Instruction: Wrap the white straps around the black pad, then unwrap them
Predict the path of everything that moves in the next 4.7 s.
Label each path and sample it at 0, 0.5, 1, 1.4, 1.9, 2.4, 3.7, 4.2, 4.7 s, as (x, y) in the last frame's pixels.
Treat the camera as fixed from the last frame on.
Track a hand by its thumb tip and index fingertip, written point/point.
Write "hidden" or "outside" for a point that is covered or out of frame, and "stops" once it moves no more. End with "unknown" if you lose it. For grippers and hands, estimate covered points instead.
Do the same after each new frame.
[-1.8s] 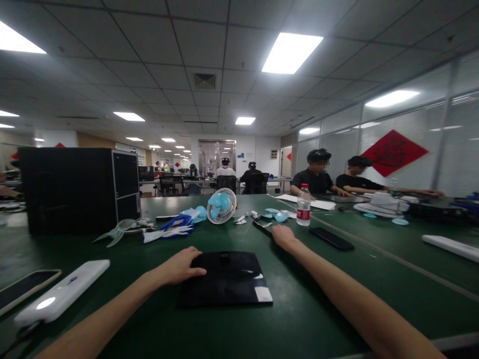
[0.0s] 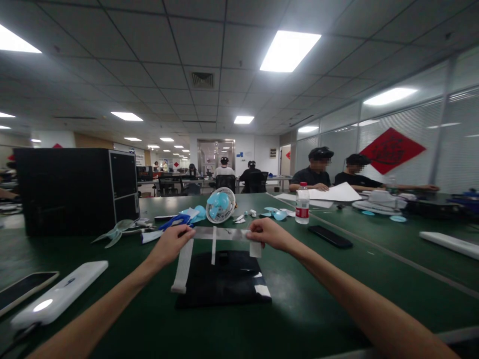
strip with white straps: (219, 234) (223, 281) (224, 281) (224, 281) (219, 282) (218, 282) (218, 282) (222, 281) (224, 280)
left hand: (197, 230)/(194, 239) (205, 283)/(189, 289) (201, 282)/(192, 290) (200, 285)/(213, 281) (201, 285)/(220, 285) (201, 286)/(218, 288) (206, 286)/(219, 288) (201, 286)/(207, 287) (197, 285)/(201, 286)
right hand: (246, 236)/(250, 238) (257, 271)/(260, 272) (258, 276)/(259, 276) (259, 279)/(260, 276) (233, 287)/(219, 290) (234, 305)/(225, 310) (229, 302)/(220, 297) (241, 291)/(235, 291) (257, 284)/(255, 284)

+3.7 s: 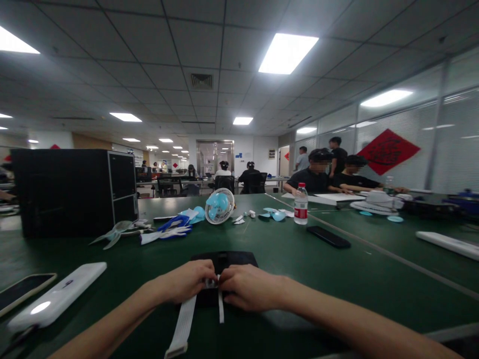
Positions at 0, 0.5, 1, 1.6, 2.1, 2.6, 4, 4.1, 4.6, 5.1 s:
black rectangular pad: (223, 277) (223, 277) (223, 277) (223, 277) (224, 278) (225, 277) (303, 246) stops
strip with white straps: (217, 282) (221, 281) (223, 281) (223, 281) (222, 281) (223, 281) (289, 242) stops
left hand: (205, 286)/(217, 289) (200, 286)/(206, 287) (196, 285)/(200, 286) (195, 285)/(198, 286) (191, 264)/(191, 267) (181, 264)/(182, 264) (182, 269)/(182, 266) stops
right hand: (228, 302)/(219, 297) (240, 291)/(234, 291) (255, 284)/(254, 283) (261, 280)/(263, 278) (234, 263)/(228, 256) (228, 258)/(226, 254) (298, 235)/(303, 234) (297, 239)/(305, 240) (308, 259)/(315, 257) (310, 257)/(314, 256)

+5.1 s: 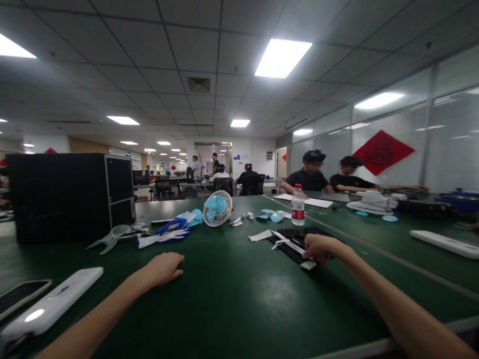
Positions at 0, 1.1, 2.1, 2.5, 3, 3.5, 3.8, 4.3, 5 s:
black rectangular pad: (299, 246) (299, 246) (299, 246) (299, 246) (299, 246) (310, 232) (296, 230) (247, 269) (219, 282)
strip with white straps: (287, 241) (281, 232) (256, 223) (257, 228) stops
left hand: (180, 273)/(181, 270) (180, 273)/(182, 270) (181, 272)/(183, 268) (181, 272)/(183, 268) (181, 273)/(183, 267) (182, 273)/(183, 268) (182, 273)/(184, 267) (186, 269)/(186, 264) (202, 278)/(202, 257)
right hand: (307, 257)/(310, 256) (299, 237)/(301, 238) (259, 228)/(262, 226) (297, 235)/(296, 230) (302, 237)/(301, 232) (309, 216)/(310, 213) (295, 214)/(296, 212) (245, 250)/(243, 246) (230, 242)/(232, 239)

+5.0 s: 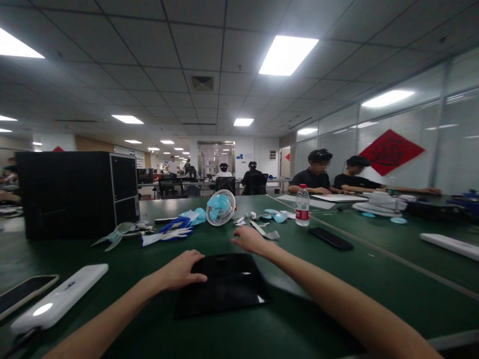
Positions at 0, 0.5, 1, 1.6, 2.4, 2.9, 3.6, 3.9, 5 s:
strip with white straps: (262, 230) (262, 230) (261, 221) (246, 215) (218, 230) (222, 243) (223, 285) stops
left hand: (206, 279)/(206, 257) (206, 279)/(206, 258) (205, 279)/(206, 258) (201, 247)/(199, 235) (192, 230)/(191, 235) (199, 242)/(196, 250) (196, 286)/(191, 290) (196, 288)/(193, 290) (197, 290)/(216, 291)
right hand: (234, 242)/(236, 239) (259, 241)/(263, 239) (273, 227)/(269, 229) (262, 218)/(255, 218) (250, 232)/(241, 229) (253, 243)/(253, 243) (259, 278)/(256, 278) (259, 280)/(256, 278) (250, 268)/(248, 268)

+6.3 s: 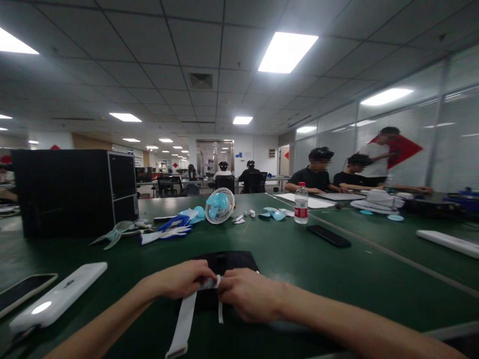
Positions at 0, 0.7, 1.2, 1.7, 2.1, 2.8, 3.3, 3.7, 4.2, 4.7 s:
black rectangular pad: (223, 279) (223, 279) (223, 279) (223, 279) (223, 279) (223, 281) (234, 269) (294, 241) (299, 246) (300, 247)
strip with white straps: (216, 282) (215, 283) (218, 282) (222, 281) (223, 281) (222, 282) (229, 268) (280, 236) (284, 241) (285, 241)
left hand: (199, 286)/(217, 286) (205, 287)/(215, 287) (208, 287)/(212, 288) (199, 287)/(201, 289) (193, 287)/(195, 288) (179, 261)/(177, 263) (179, 264)/(177, 264) stops
right hand: (233, 307)/(226, 310) (226, 302)/(221, 304) (228, 295)/(222, 292) (248, 289)/(242, 289) (262, 281)/(259, 281) (228, 261)/(221, 255) (236, 250)/(235, 247) (291, 228)/(292, 230) (299, 237)/(300, 237) (331, 229)/(327, 228)

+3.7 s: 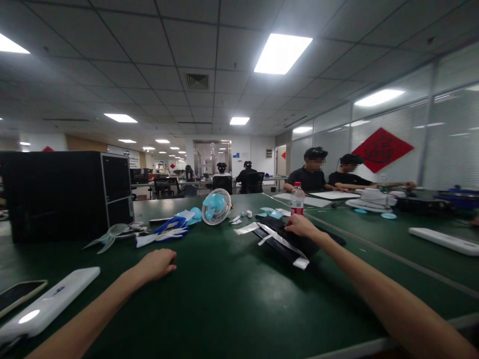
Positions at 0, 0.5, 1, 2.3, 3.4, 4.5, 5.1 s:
strip with white straps: (275, 235) (280, 240) (280, 241) (281, 241) (281, 242) (275, 234) (261, 217)
right hand: (286, 228)/(287, 230) (294, 236)/(295, 237) (325, 228)/(322, 227) (289, 237)/(292, 240) (305, 262)/(292, 255) (289, 228)/(290, 234) unknown

